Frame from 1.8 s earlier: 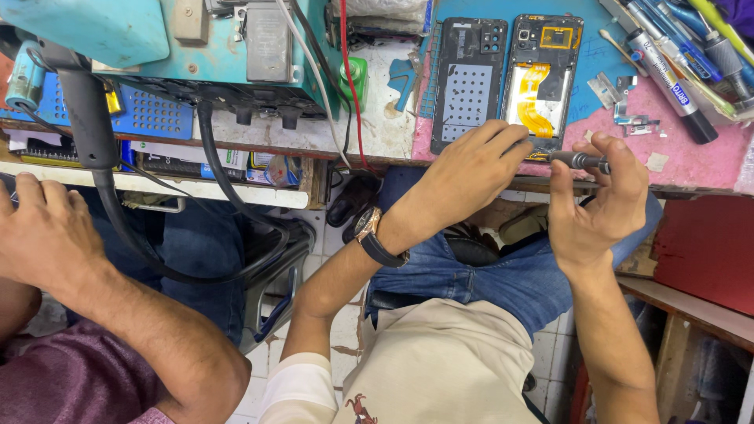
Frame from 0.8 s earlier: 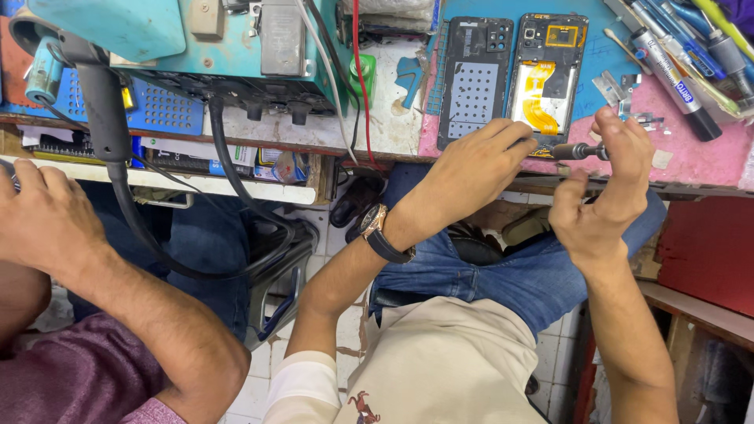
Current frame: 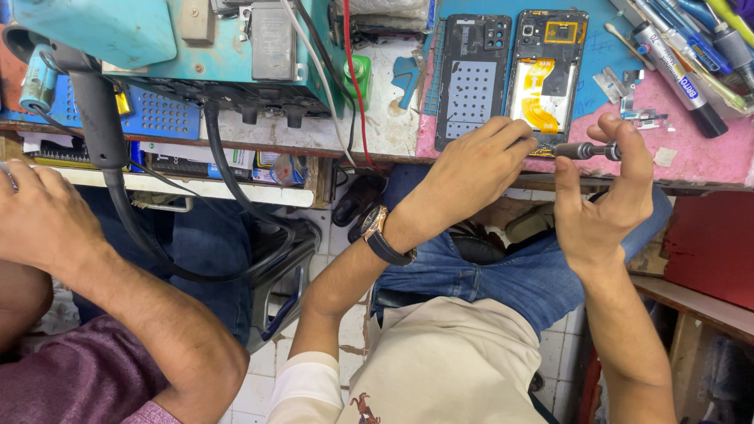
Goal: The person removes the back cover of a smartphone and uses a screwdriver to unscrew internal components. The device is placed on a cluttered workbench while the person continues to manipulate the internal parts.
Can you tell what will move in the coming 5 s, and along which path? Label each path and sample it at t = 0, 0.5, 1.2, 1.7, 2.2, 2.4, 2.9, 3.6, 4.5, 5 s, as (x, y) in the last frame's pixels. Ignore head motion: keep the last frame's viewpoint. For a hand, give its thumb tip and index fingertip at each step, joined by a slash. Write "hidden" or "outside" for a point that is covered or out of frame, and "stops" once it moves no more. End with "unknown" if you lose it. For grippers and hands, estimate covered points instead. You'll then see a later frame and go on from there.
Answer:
grey precision screwdriver: (581, 151) (603, 154) (613, 150) (611, 147) (614, 151) (616, 147) (614, 153) (612, 153) (610, 167) (595, 168)
left hand: (520, 166)/(532, 144) (518, 160)/(535, 144) (539, 157)/(555, 144) (545, 161)/(556, 132) (549, 158)/(555, 143) (552, 160)/(553, 145) (542, 153)/(552, 141) (531, 154)/(543, 141) (540, 167)/(537, 137) (538, 144)/(533, 137)
right hand: (572, 160)/(621, 129) (592, 157)/(660, 134) (601, 150)/(662, 131) (606, 148)/(671, 127) (604, 153)/(668, 132) (602, 153)/(666, 135) (600, 156)/(668, 137) (603, 157)/(671, 138) (598, 167)/(663, 161) (584, 178)/(639, 171)

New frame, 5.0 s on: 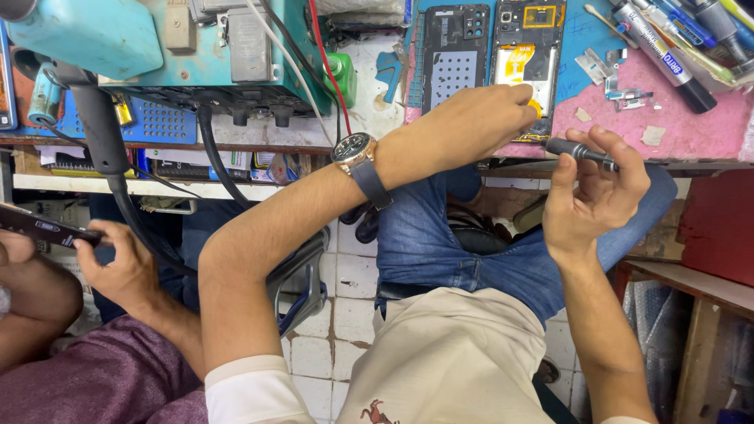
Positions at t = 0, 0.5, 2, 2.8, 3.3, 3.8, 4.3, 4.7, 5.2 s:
grey precision screwdriver: (577, 151) (557, 178) (555, 180) (535, 239) (529, 235) (527, 237) (527, 237) (534, 236) (552, 177)
left hand: (520, 131)/(515, 124) (520, 137)/(517, 133) (522, 141)/(511, 137) (516, 149)/(509, 132) (514, 136)/(515, 129) (520, 144)/(527, 132) (537, 137)/(537, 133) (521, 128)/(520, 113) (445, 106)/(462, 83)
right hand: (568, 162)/(620, 151) (546, 180)/(578, 202) (553, 202)/(568, 216) (537, 243)/(553, 256) (532, 245)/(549, 255) (524, 244)/(542, 254) (532, 246)/(549, 257) (535, 241)/(552, 253) (530, 188)/(583, 188)

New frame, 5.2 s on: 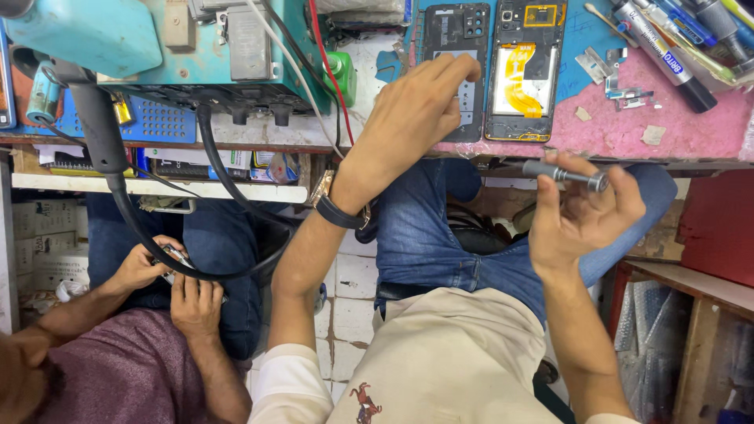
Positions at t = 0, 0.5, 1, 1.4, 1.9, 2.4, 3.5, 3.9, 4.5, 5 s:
grey precision screwdriver: (557, 173) (525, 144) (519, 141) (511, 139) (498, 127) (505, 127) (537, 125) (566, 132) (560, 134) (534, 130)
left hand: (450, 101)/(468, 76) (437, 126)/(457, 102) (466, 141)/(492, 125) (475, 146)/(489, 131) (478, 138)/(487, 125) (492, 147)/(490, 128) (477, 135)/(492, 125) (489, 139)/(486, 126) (483, 135)/(486, 114) (489, 131)/(487, 109)
right hand: (535, 184)/(590, 184) (524, 148)/(566, 126) (509, 145)/(543, 117) (509, 137)/(534, 107) (508, 138)/(500, 105) (516, 136)/(523, 93) (534, 129)/(581, 99) (553, 136)/(605, 111) (553, 132)/(604, 106) (528, 142)/(541, 106)

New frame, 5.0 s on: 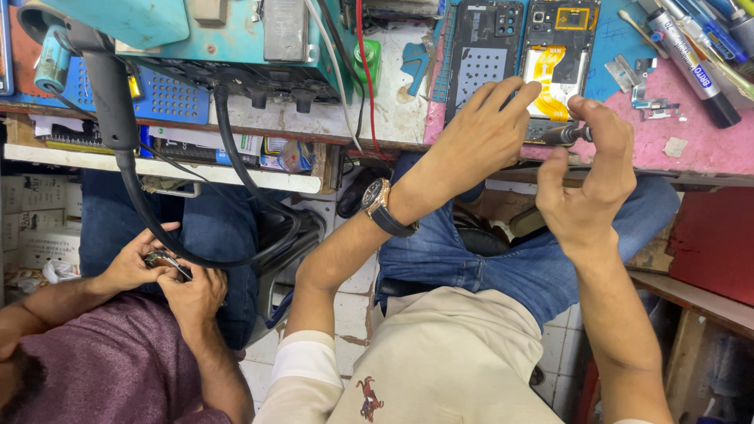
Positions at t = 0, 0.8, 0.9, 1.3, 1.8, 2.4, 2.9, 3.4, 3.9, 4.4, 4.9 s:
grey precision screwdriver: (565, 135) (556, 128) (556, 135) (577, 130) (576, 129) (589, 132) (619, 127) (642, 112) (644, 111) (636, 110) (629, 120)
left hand: (512, 134)/(512, 111) (512, 136)/(510, 114) (516, 142)/(511, 120) (495, 114)/(491, 92) (489, 122)/(498, 93) (518, 145)/(533, 106) (527, 144)/(529, 126) (530, 135)/(536, 123) (537, 124)/(547, 119) (531, 124)/(543, 118) (528, 121)/(541, 113)
right hand: (556, 147)/(578, 112) (537, 154)/(548, 133) (545, 141)/(556, 130) (567, 146)/(578, 116) (566, 150)/(586, 122) (577, 139)/(603, 126) (613, 124)/(652, 117) (643, 105)/(685, 103) (646, 108)/(684, 103) (643, 112)/(679, 108) (618, 115)/(673, 105)

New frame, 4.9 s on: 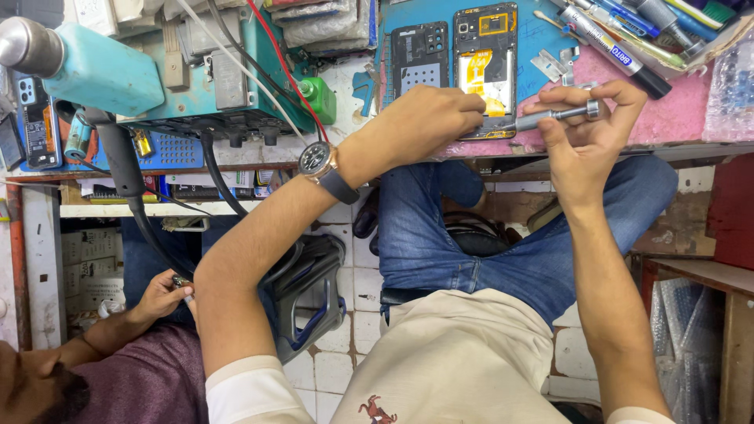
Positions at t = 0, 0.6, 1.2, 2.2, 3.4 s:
grey precision screwdriver: (548, 118) (559, 51) (534, 24) stops
left hand: (463, 132)/(473, 124) (457, 146)/(469, 134) (464, 152)/(475, 132) (469, 164)/(471, 141) (485, 254)/(482, 251)
right hand: (535, 116)/(585, 98) (543, 53)/(607, 43) (538, 17)/outside (535, 33)/(543, 4) (569, 29)/outside

